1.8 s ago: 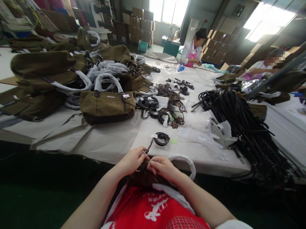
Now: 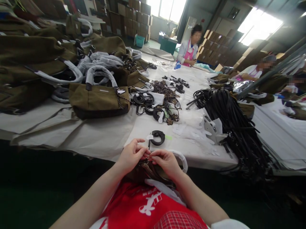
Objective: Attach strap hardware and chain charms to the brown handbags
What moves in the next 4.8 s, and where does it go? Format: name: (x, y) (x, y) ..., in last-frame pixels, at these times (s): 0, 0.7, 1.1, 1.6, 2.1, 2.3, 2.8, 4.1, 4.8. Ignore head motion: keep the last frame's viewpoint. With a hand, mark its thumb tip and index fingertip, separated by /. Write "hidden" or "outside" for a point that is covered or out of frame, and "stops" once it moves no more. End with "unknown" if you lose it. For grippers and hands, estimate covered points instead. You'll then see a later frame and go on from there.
brown handbag with wrapped handles: (147, 173) (149, 174) (149, 175) (150, 174) (151, 174) (152, 174) (160, 173) (119, 186) (107, 193)
coiled black strap: (157, 138) (157, 138) (157, 138) (157, 138) (156, 138) (156, 138) (157, 138) (137, 170) (116, 180)
left hand: (149, 148)/(147, 145) (147, 156)/(147, 162) (149, 157)/(148, 162) (149, 156)/(148, 162) (149, 158)/(148, 163) (149, 158)/(147, 164) (143, 173)/(151, 168) (114, 202)/(120, 201) (96, 213)/(101, 212)
right hand: (151, 158)/(150, 156) (151, 161)/(150, 158) (151, 160)/(150, 160) (151, 160)/(150, 160) (151, 160)/(150, 161) (151, 160)/(150, 162) (158, 147)/(157, 142) (145, 171)/(144, 174) (125, 182)/(125, 183)

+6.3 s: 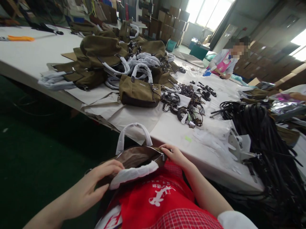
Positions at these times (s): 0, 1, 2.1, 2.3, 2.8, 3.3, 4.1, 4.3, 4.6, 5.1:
brown handbag with wrapped handles: (136, 162) (154, 156) (172, 143) (172, 142) (177, 143) (185, 139) stops
chain charm with metal ring: hidden hidden hidden (194, 122) (201, 120) (189, 137) (178, 144) stops
left hand: (112, 178)/(123, 175) (138, 134)/(142, 138) (166, 134)/(166, 127) (165, 133)/(166, 127) (170, 130)/(169, 121) (185, 144)/(183, 144) (173, 141)/(172, 147) (171, 142)/(173, 148) (172, 147)/(173, 144) (175, 146)/(175, 148)
right hand: (161, 149)/(158, 150) (178, 135)/(176, 135) (199, 126)/(197, 129) (194, 124)/(196, 122) (203, 118)/(201, 121) (199, 137)/(196, 140) (185, 145)/(183, 146) (187, 145)/(186, 142) (181, 145)/(174, 145) (181, 142)/(177, 145)

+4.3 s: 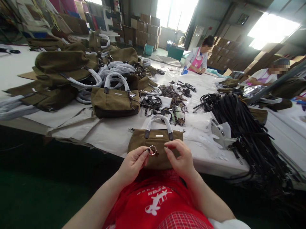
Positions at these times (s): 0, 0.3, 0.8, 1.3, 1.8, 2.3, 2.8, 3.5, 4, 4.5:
brown handbag with wrapped handles: (156, 148) (156, 148) (156, 148) (156, 148) (158, 150) (160, 150) (160, 150) (160, 152) (163, 154) (163, 155)
chain charm with metal ring: (153, 151) (154, 150) (154, 151) (160, 158) (174, 149) (174, 148) (171, 144) (173, 148) (172, 145) (172, 145)
left hand: (149, 151)/(152, 156) (150, 156)/(153, 151) (153, 153)/(155, 155) (156, 150)/(156, 155) (167, 132)/(166, 134) (176, 127)/(172, 126) (172, 131)/(169, 135) (171, 132)/(167, 137) (168, 132)/(165, 136) (167, 134)/(165, 138)
right hand: (166, 149)/(164, 147) (159, 151)/(152, 153) (158, 148)/(155, 152) (161, 151)/(160, 156) (171, 140)/(171, 145) (172, 138)/(173, 141) (169, 135)/(169, 139) (169, 139)/(170, 141) (173, 138)/(172, 141) (174, 137)/(170, 143)

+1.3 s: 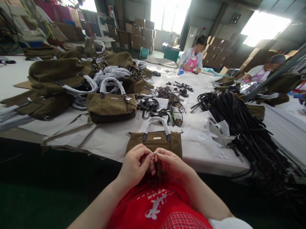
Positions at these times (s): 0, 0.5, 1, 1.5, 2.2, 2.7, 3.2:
brown handbag with wrapped handles: (154, 146) (155, 153) (157, 153) (157, 153) (157, 156) (160, 158) (160, 158)
chain charm with metal ring: (156, 162) (171, 151) (172, 150) (169, 147) (171, 150) (170, 147) (170, 147)
left hand: (152, 153)/(152, 159) (164, 134)/(164, 136) (173, 128)/(169, 128) (170, 133)/(166, 137) (168, 134)/(165, 139) (165, 134)/(163, 138) (165, 136)/(163, 140)
right hand: (157, 154)/(156, 159) (168, 143)/(169, 148) (170, 139)/(171, 143) (166, 137)/(166, 141) (166, 141)/(168, 144) (170, 140)/(170, 143) (171, 139)/(168, 145)

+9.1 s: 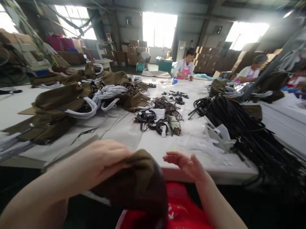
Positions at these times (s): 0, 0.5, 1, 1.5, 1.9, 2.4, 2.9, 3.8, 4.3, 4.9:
brown handbag with wrapped handles: (136, 188) (158, 171) (168, 179) (177, 193) (179, 191) (182, 195) (173, 193) (173, 187) (172, 186) (174, 193)
small green tag: (173, 150) (173, 150) (173, 150) (173, 150) (173, 150) (173, 150) (173, 150) (175, 155) (176, 157) hidden
left hand: (130, 148)/(129, 145) (137, 153)/(139, 145) (146, 171)/(148, 170) (170, 193)/(170, 187) (171, 174)/(171, 175) (172, 178)/(171, 177) (160, 173)/(162, 168) (163, 173)/(164, 170) (163, 172)/(163, 168) (166, 174)/(166, 170)
right hand: (181, 160)/(166, 156) (174, 162)/(174, 156) (198, 179)/(192, 170) (197, 168)/(193, 177) (180, 196)/(174, 200) (167, 190)/(165, 199) (175, 178)/(173, 177) (173, 148)/(174, 148) (181, 157)/(176, 158) (172, 178)/(173, 180)

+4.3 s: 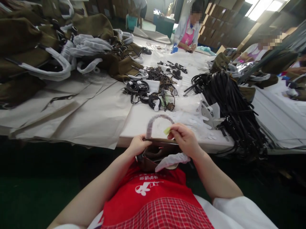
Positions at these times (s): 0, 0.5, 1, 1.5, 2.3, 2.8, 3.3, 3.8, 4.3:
brown handbag with wrapped handles: (160, 155) (161, 160) (165, 163) (165, 166) (178, 159) (174, 161) (170, 162) (168, 151) (167, 152)
left hand: (153, 144)/(153, 140) (155, 145)/(156, 142) (165, 152)/(165, 150) (166, 151)/(165, 149) (161, 155)/(167, 150) unknown
right hand: (173, 130)/(167, 131) (160, 149)/(162, 150) unknown

